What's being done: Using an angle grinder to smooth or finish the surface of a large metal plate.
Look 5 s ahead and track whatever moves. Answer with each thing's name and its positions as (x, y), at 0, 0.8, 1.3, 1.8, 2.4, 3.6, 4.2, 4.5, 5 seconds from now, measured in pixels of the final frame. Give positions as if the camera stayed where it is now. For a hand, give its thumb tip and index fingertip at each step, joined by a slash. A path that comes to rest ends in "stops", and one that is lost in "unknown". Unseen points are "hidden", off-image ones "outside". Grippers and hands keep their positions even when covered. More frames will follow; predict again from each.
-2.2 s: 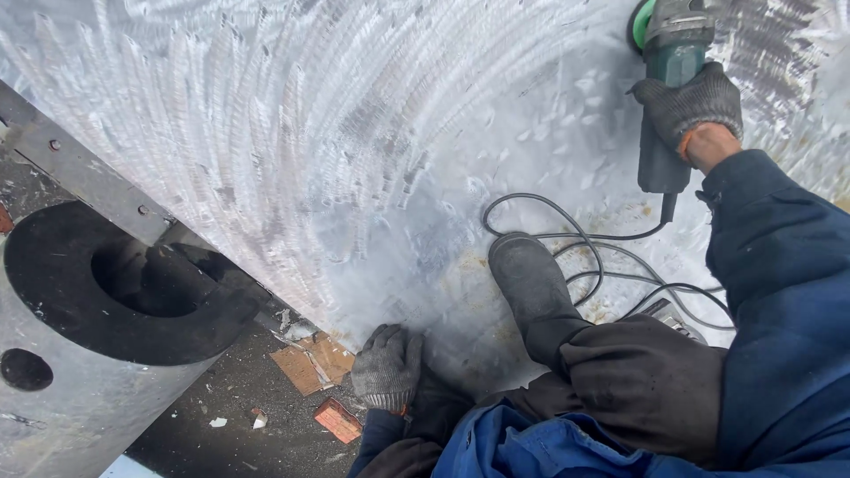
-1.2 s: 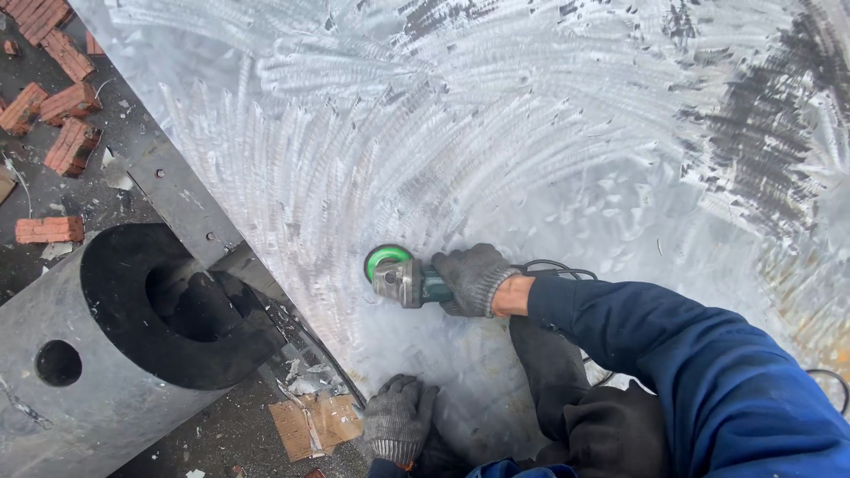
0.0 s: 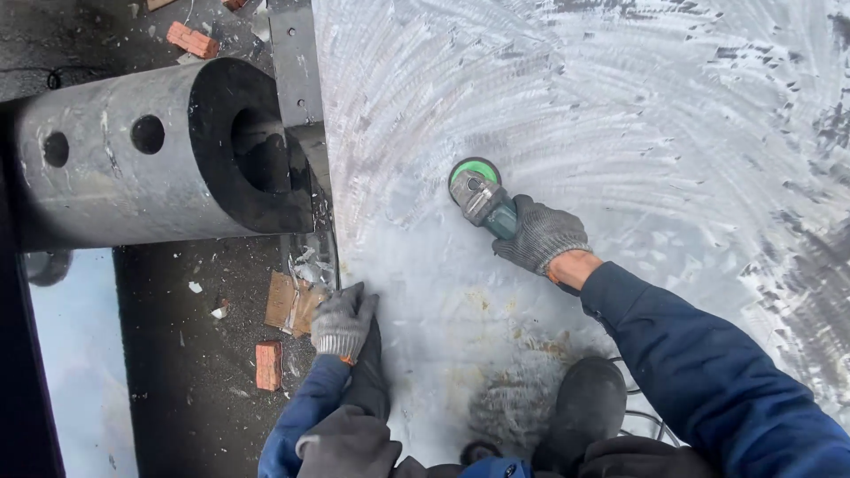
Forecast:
angle grinder with green disc: (493, 210) (514, 199) (403, 256) (379, 358) (376, 346) (370, 287) (380, 280) (375, 275) (405, 215)
loose black cable: (335, 255) (340, 325) (301, 428) (345, 412) (318, 435) (336, 407) (339, 400) stops
left hand: (377, 301)/(361, 293) (368, 379)/(356, 381) outside (340, 472)/(350, 466) (341, 462)/(353, 464) (348, 457)/(355, 461) stops
right hand: (495, 251)/(519, 215) (508, 237)/(541, 202) (412, 288)/(421, 247) (397, 371)/(390, 332) (398, 360)/(392, 319) (386, 312)/(391, 275) (394, 306)/(400, 268) (395, 305)/(399, 267) (404, 246)/(413, 213)

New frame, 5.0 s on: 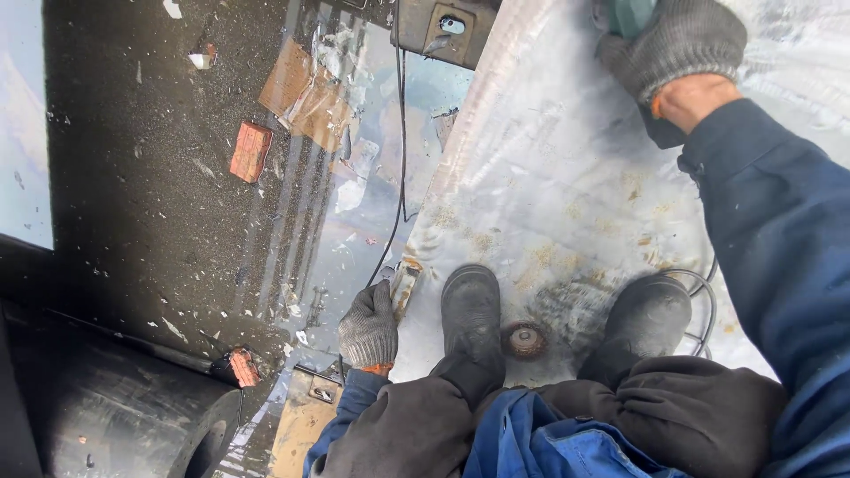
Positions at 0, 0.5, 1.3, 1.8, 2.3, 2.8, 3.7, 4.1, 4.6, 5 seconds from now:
angle grinder with green disc: (631, 16) (625, 23) (581, 90) (675, 12) (646, 15) (552, 110) (670, 17) (630, 43) (554, 132) (600, 66)
loose black cable: (397, 223) (398, 219) (402, 218) (404, 215) (405, 212) (408, 203) (421, 110) (421, 99) (424, 68) (425, 67)
left hand: (382, 283)/(380, 287) (380, 283)/(377, 289) (380, 283)/(376, 289) (376, 280)/(375, 289) (374, 279)/(373, 291) (368, 280)/(369, 296) (366, 276)/(365, 293) (360, 279)/(357, 299) (355, 274)/(353, 292) (357, 274)/(352, 293)
right hand: (593, 65)/(639, 19) (587, 72)/(632, 29) (576, 138)/(617, 103) (636, 53)/(678, 25) (603, 61)/(648, 28) (560, 159)/(589, 122) (635, 73)/(683, 46) (613, 104)/(650, 76) (575, 172)/(601, 127) (604, 120)/(646, 83)

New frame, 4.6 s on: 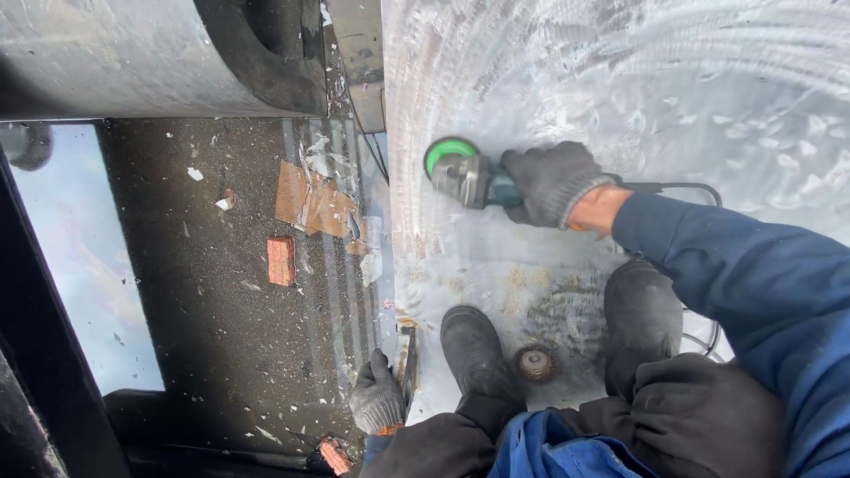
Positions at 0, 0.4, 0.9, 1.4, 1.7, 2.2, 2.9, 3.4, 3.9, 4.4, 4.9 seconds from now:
angle grinder with green disc: (483, 182) (497, 117) outside outside (451, 177) (575, 54) (500, 163) (537, 59) (655, 110) (551, 109) (502, 211)
loose black cable: (380, 162) (381, 160) (380, 154) (378, 158) (376, 146) (375, 154) (373, 142) (371, 147) (374, 151) (373, 147) hidden
right hand: (514, 208)/(522, 162) (520, 157)/(545, 113) (576, 24)/outside (568, 25)/(596, 10) (483, 203)/(490, 158) (564, 112)/(604, 66) (524, 195)/(544, 153) (537, 111)/(570, 75) (595, 54)/(619, 54) (550, 158)/(581, 115) (535, 233)/(541, 189)

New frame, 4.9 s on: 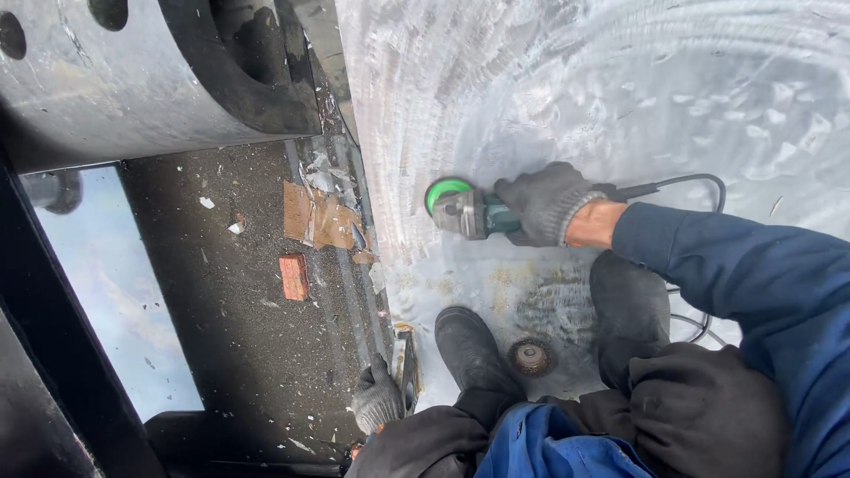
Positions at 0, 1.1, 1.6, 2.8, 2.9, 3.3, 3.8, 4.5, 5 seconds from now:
angle grinder with green disc: (482, 214) (480, 190) (537, 71) (680, 130) (588, 68) (576, 106) (513, 231) (526, 164) (511, 243)
right hand: (516, 232)/(518, 188) (507, 209)/(519, 163) (543, 128)/(563, 95) (601, 85)/(639, 60) (576, 124)/(613, 89) (567, 157)/(603, 120) (544, 255)/(548, 208) (546, 207)/(566, 168) (546, 251)/(554, 211)

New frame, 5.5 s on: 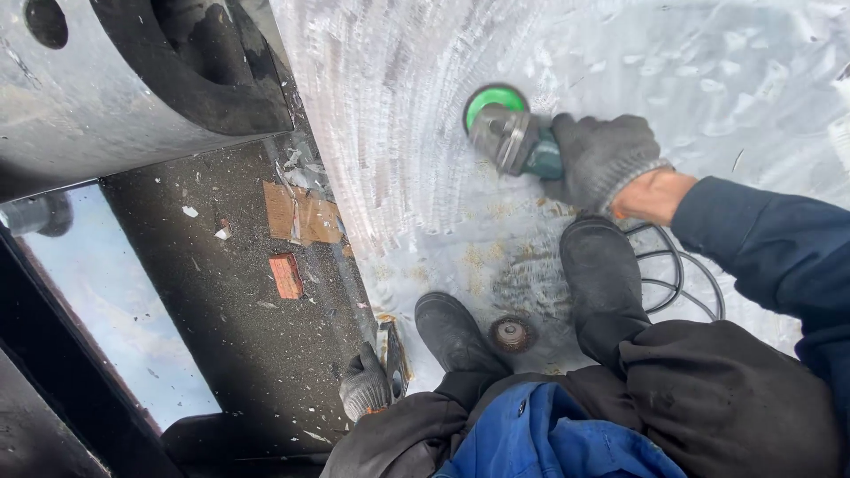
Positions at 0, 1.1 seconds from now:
angle grinder with green disc: (526, 145) (703, 7)
right hand: (550, 179)/(573, 138) (665, 62)/(696, 25)

